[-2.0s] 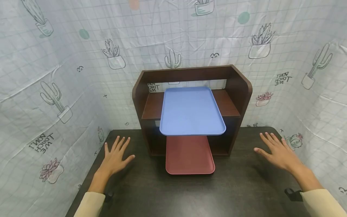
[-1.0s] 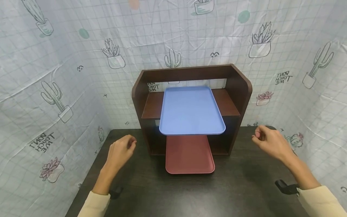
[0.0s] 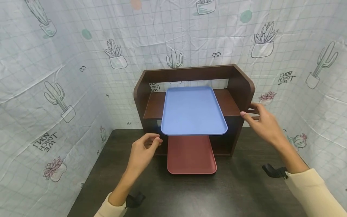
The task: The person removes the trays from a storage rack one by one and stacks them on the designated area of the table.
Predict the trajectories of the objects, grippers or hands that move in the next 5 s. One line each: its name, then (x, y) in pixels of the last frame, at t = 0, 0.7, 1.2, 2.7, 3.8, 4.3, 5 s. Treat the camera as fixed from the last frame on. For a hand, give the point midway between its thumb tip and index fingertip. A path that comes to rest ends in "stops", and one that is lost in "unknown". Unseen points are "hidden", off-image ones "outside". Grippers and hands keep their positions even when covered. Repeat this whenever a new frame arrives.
blue plastic tray: (192, 110) (192, 110) (192, 110) (192, 110) (193, 114) (193, 116) (189, 117)
left hand: (167, 138) (183, 135) (190, 130) (189, 127) (177, 129) (169, 128) (157, 126)
right hand: (250, 109) (245, 108) (243, 111) stops

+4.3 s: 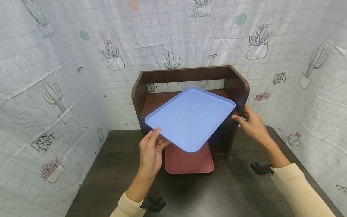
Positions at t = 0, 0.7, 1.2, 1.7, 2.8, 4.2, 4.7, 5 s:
blue plastic tray: (190, 116) (186, 117) (189, 127) (189, 135) (190, 157) (192, 185) (193, 194) (193, 199)
left hand: (167, 128) (155, 125) (152, 128) (150, 132) (151, 149) (159, 169) (161, 177) (162, 182)

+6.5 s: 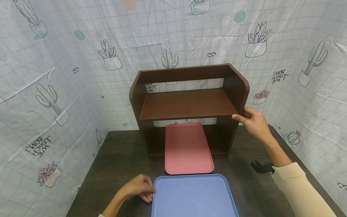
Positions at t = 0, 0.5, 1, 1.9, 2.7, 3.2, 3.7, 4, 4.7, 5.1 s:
pink plastic tray: (188, 147) (188, 147) (188, 147) (188, 147) (184, 142) (182, 141) (179, 140) (178, 140) (179, 138) (182, 140)
left hand: (162, 189) (161, 186) (159, 162) (172, 158) (173, 156) (171, 149) (169, 148) (168, 147) (164, 145) (161, 144)

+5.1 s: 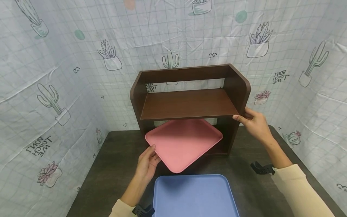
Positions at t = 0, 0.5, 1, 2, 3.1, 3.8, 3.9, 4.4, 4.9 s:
pink plastic tray: (183, 141) (184, 145) (185, 153) (190, 182) (193, 197) stops
left hand: (162, 145) (157, 145) (155, 151) (158, 170) (164, 185) (163, 189) stops

